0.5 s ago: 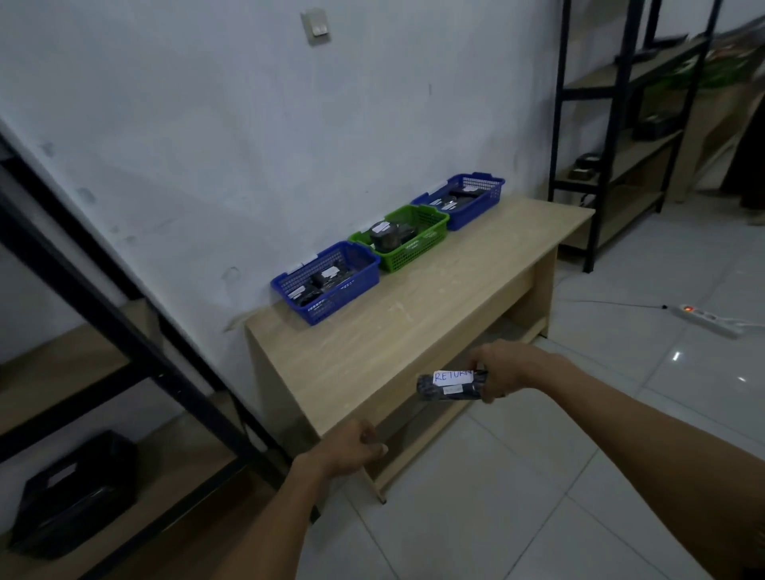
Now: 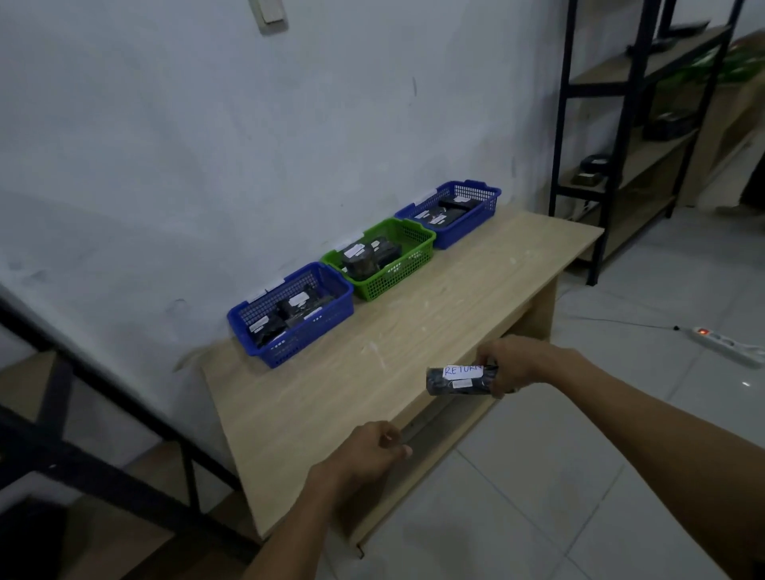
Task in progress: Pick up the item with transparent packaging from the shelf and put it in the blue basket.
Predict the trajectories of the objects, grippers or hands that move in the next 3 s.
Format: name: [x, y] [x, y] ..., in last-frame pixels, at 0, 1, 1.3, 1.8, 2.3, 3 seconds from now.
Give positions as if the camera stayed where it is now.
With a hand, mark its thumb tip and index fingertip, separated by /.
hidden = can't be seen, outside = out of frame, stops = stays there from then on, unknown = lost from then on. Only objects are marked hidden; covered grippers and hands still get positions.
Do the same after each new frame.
small black plastic-wrapped package with RETURN label: [461, 379] [494, 230] [484, 212] [467, 201] [447, 225] [451, 235]
left hand: [410, 443]/[402, 435] [463, 257]/[456, 263] [460, 237]/[454, 241] [441, 216]/[437, 217] [435, 226]/[423, 226] [435, 224]/[421, 224]
right hand: [497, 392]/[480, 367] [517, 234]/[504, 225] [504, 213]/[493, 207] [484, 202]/[473, 197] [459, 218]/[445, 218] [455, 229]/[448, 233]

